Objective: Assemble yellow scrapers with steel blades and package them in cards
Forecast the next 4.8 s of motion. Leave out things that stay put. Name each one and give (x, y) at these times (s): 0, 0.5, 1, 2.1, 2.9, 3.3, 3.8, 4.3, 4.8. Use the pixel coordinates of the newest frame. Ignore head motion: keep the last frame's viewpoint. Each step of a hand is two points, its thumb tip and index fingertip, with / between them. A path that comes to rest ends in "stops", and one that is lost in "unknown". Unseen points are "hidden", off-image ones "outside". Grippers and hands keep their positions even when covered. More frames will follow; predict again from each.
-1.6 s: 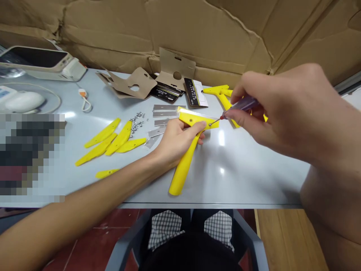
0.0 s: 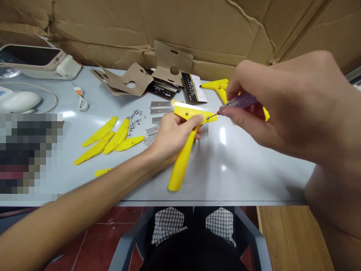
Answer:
yellow scraper with steel blade: (188, 143) (189, 144) (188, 144) (190, 147) (188, 144) (190, 143) (189, 143) (183, 136) (179, 129)
small purple-handled screwdriver: (235, 105) (236, 102) (239, 104) (240, 109) hidden hidden (238, 107) (229, 124) (224, 133)
left hand: (205, 116)/(202, 123) (208, 118)/(204, 124) (207, 118)/(205, 125) (211, 122)/(209, 125) (208, 119)/(205, 124) (206, 117)/(207, 121) (207, 116)/(206, 120) (202, 110)/(199, 115) (197, 101)/(192, 103)
right hand: (236, 108)/(226, 100) (240, 107)/(227, 101) (229, 110)/(228, 95) (231, 110)/(235, 110) unknown

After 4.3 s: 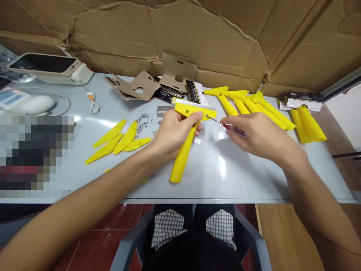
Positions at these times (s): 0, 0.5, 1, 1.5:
yellow scraper with steel blade: (188, 138) (185, 131) (193, 138) (198, 145)
small purple-handled screwdriver: (230, 127) (225, 135) (228, 141) (228, 141)
left hand: (206, 114)/(203, 119) (202, 107)/(197, 108) (208, 115)/(206, 116) (219, 125)/(215, 129)

